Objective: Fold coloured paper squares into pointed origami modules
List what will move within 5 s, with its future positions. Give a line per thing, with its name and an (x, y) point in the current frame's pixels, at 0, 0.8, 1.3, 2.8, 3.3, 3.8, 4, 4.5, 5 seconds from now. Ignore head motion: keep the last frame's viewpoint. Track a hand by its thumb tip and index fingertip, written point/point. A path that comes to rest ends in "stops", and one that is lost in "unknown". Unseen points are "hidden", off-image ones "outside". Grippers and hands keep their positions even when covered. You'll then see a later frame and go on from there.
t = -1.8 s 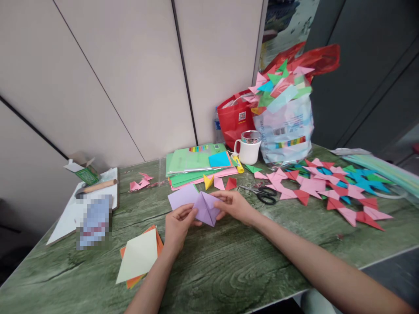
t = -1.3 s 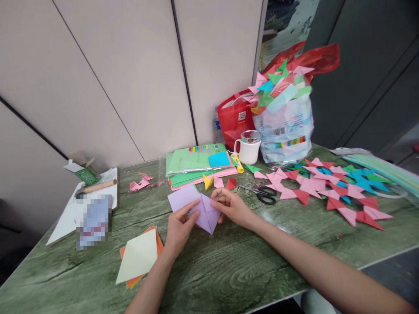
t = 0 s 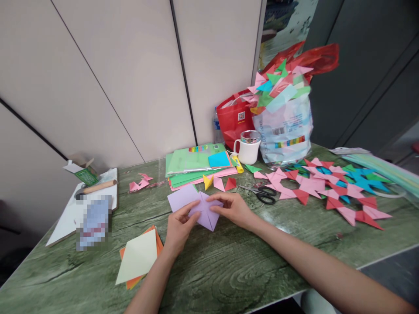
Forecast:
left hand: (201, 214)/(199, 202) (202, 215)/(199, 202) (205, 216)/(201, 203) (209, 218)/(208, 207) (207, 216)/(205, 208) (200, 211)/(196, 204) stops
right hand: (210, 209)/(206, 202) (209, 214)/(206, 202) (210, 213)/(207, 198) (209, 213)/(208, 210) (208, 217)/(207, 205) (204, 223)/(207, 223) (205, 224)/(208, 223) (206, 218)/(210, 216) (210, 210)/(215, 211)

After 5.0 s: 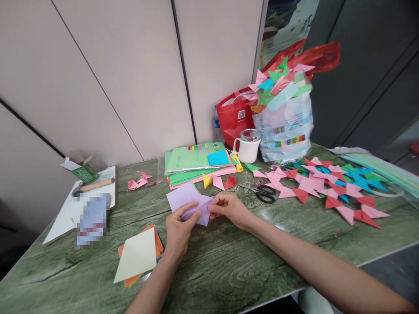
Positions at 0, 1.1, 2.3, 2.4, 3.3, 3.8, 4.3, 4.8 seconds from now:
folded lilac origami module: (200, 209) (199, 208) (199, 200) (199, 200) (203, 208) (205, 201) stops
left hand: (201, 212)/(197, 203) (199, 210)/(196, 202) (209, 215)/(208, 214) (205, 211)/(206, 209) (197, 207)/(194, 197) (195, 206)/(195, 206) (198, 210)/(197, 202) (200, 214)/(202, 205)
right hand: (209, 209)/(214, 209) (205, 221)/(209, 219) (212, 200)/(213, 194) (212, 200)/(214, 193) (209, 208)/(203, 202) (212, 200)/(212, 192) (212, 203)/(214, 195) (208, 211)/(208, 206)

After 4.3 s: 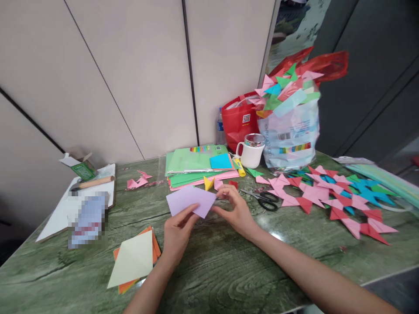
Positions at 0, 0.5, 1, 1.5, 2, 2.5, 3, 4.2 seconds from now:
left hand: (199, 215)/(198, 206) (200, 219)/(203, 209) (199, 217)/(199, 212) (200, 216)/(196, 209) (200, 214)/(195, 208) (204, 215)/(202, 212) (203, 216)/(203, 213) (203, 216)/(196, 197)
right hand: (213, 208)/(216, 200) (209, 216)/(209, 211) (207, 215)/(208, 213) (206, 214)/(213, 208) (207, 213)/(212, 195) (206, 213)/(207, 206) (203, 214)/(203, 209) (207, 215)/(204, 198)

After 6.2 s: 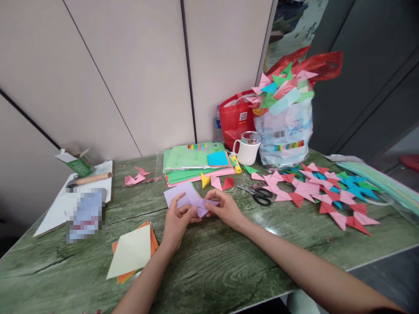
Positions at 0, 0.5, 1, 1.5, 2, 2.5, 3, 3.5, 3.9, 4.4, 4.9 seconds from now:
left hand: (197, 207)/(188, 193) (202, 213)/(196, 209) (198, 209)/(196, 205) (199, 210)/(197, 203) (201, 210)/(192, 196) (204, 213)/(193, 196) (202, 213)/(200, 204) (199, 211)/(199, 207) (201, 212)/(201, 209) (202, 213)/(203, 211) (201, 213)/(202, 213)
right hand: (204, 206)/(206, 201) (203, 209)/(200, 201) (202, 212)/(202, 207) (202, 215)/(203, 208) (202, 210)/(200, 208) (202, 212)/(203, 209) (203, 212)/(201, 204) (204, 209)/(199, 203) (203, 211)/(199, 207) (203, 212)/(203, 211) (204, 210)/(203, 212)

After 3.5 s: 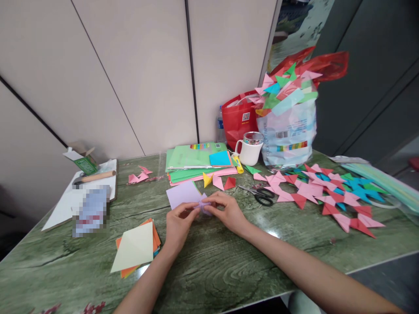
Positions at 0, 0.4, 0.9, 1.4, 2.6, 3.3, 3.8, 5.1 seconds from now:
folded lilac origami module: (203, 205) (202, 208) (203, 209) (203, 211) (199, 209) (197, 209) (214, 195) (214, 193)
flat lilac paper square: (183, 194) (183, 194) (183, 194) (183, 194) (183, 194) (183, 194) (183, 194) (173, 189)
left hand: (201, 209)/(200, 206) (202, 210)/(203, 207) (204, 211)/(204, 209) (203, 211)/(204, 211) (204, 211)/(202, 212) (199, 207)/(197, 211) (191, 208)/(187, 197) (175, 201)/(164, 186)
right hand: (205, 207)/(201, 202) (205, 209)/(200, 205) (205, 210)/(204, 209) (205, 208)/(205, 210) (202, 216)/(207, 219) (203, 211)/(209, 217) (214, 193)/(219, 201) (209, 208)/(199, 208)

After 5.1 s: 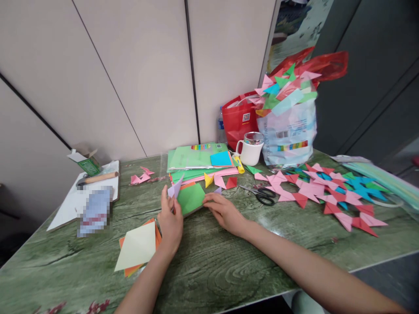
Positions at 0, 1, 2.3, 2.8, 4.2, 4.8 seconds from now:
flat lilac paper square: (175, 188) (185, 191) stops
green paper square: (191, 198) (188, 202) (204, 209) stops
left hand: (177, 201)/(166, 187) (202, 209)/(181, 185) (195, 203)/(197, 196) (194, 203)/(196, 197) (198, 206)/(196, 197) (206, 211)/(204, 206)
right hand: (210, 208)/(200, 208) (212, 207)/(210, 205) (209, 206)/(205, 202) (208, 206)/(206, 202) (208, 204)/(212, 206) (209, 202)/(212, 204)

